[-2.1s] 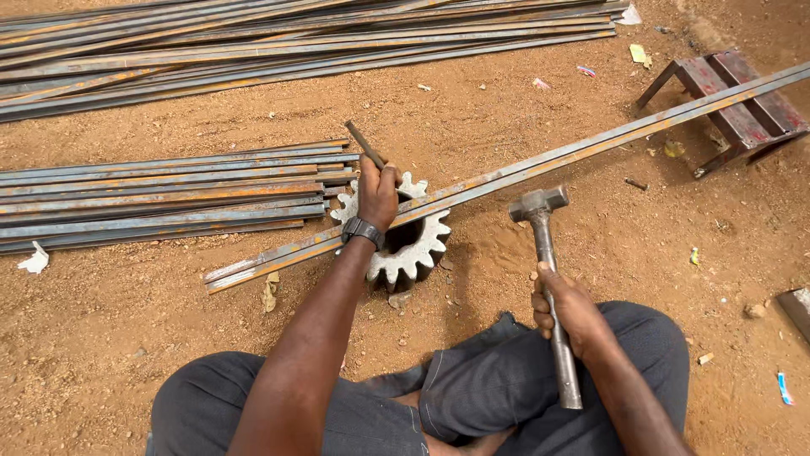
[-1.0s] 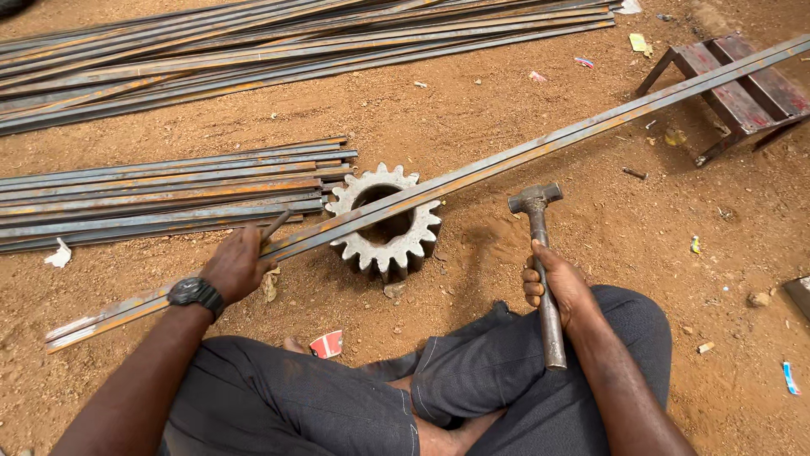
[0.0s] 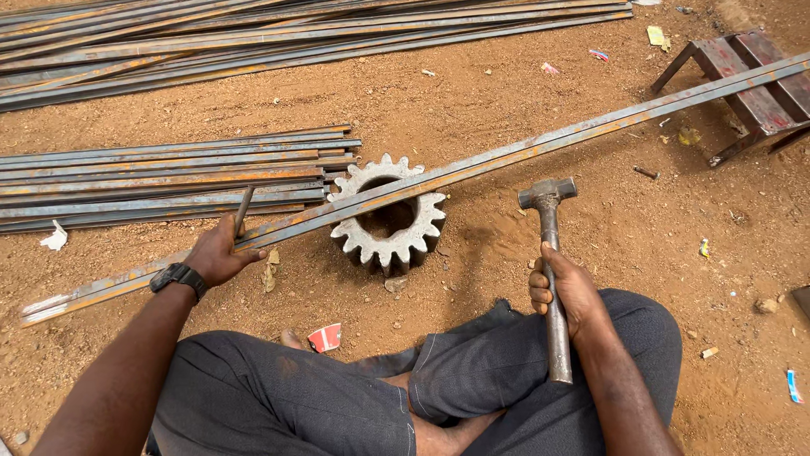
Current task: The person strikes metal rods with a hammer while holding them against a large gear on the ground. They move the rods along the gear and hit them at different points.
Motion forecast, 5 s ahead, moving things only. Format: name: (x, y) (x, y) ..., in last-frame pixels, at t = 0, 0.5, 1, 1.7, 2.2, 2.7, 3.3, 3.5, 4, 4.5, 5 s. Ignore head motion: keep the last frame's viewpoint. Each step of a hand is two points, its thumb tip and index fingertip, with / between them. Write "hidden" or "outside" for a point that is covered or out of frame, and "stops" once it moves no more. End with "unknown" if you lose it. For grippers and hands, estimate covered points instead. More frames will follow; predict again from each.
metal hammer: (552, 266) (546, 261) (544, 260) (545, 263) (548, 259) (546, 260) (530, 249) (563, 184) (517, 222) (539, 265) (537, 268)
short steel chisel: (242, 213) (244, 215) (246, 216) (391, 145) (403, 147) (406, 151) (424, 163) (429, 170) (426, 158) stops
left hand: (268, 255)/(244, 233) (265, 257)/(242, 235) (251, 260)/(240, 238) (412, 170)/(403, 166) (422, 166)/(416, 165) (424, 171)/(417, 169) (431, 177)/(421, 165) (430, 181)/(425, 170) (434, 174)/(428, 166) (433, 180)/(423, 179) (434, 182)/(427, 177)
right hand: (546, 245)/(541, 263) (538, 242)/(531, 261) (537, 243)/(531, 262) (538, 245)/(532, 262) (543, 241)/(535, 259) (540, 243)/(533, 260) (524, 246)/(522, 268) (547, 230)/(538, 244) (511, 221)/(518, 252) (535, 253)/(528, 275) (531, 257)/(524, 280)

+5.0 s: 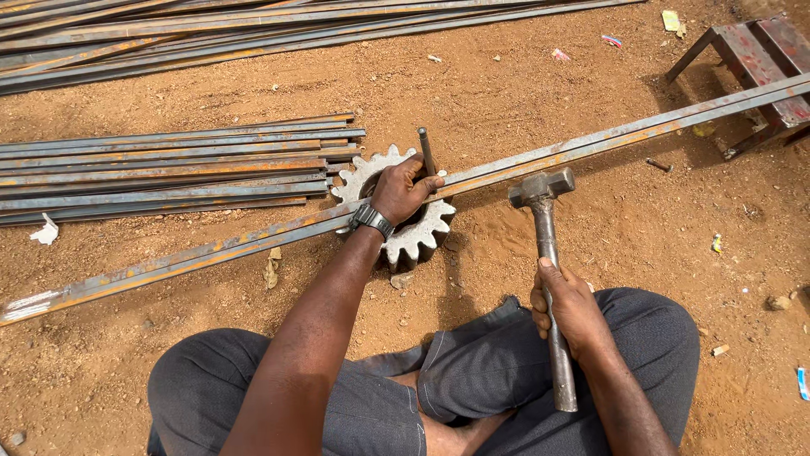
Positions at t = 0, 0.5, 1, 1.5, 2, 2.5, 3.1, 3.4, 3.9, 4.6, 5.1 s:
metal hammer: (551, 272) (548, 270) (738, 207) (563, 271) (585, 267) stops
short steel chisel: (428, 155) (437, 159) (443, 172) (386, 136) (527, 132) (492, 140) (342, 174) (345, 175) (380, 143) (414, 137) (416, 138)
pair of long rusty metal rods: (435, 190) (435, 190) (435, 190) (435, 190) (466, 179) (441, 184) (401, 196) (401, 194) (411, 195) stops
left hand: (441, 180)/(434, 174) (443, 183)/(437, 171) (445, 189)/(441, 172) (410, 148)/(410, 145) (513, 171)/(505, 148) (479, 180)/(472, 155) (364, 223)/(340, 199) (359, 224)/(339, 200) (408, 175)/(397, 168) (432, 158)/(423, 158) (435, 160)/(424, 158)
right hand: (545, 261)/(537, 284) (541, 262)/(537, 288) (721, 206)/(673, 219) (554, 257)/(554, 276) (582, 239)/(585, 259) (583, 242)/(586, 256) (578, 245)/(582, 260) (583, 249)/(586, 264) (580, 248)/(579, 261) stops

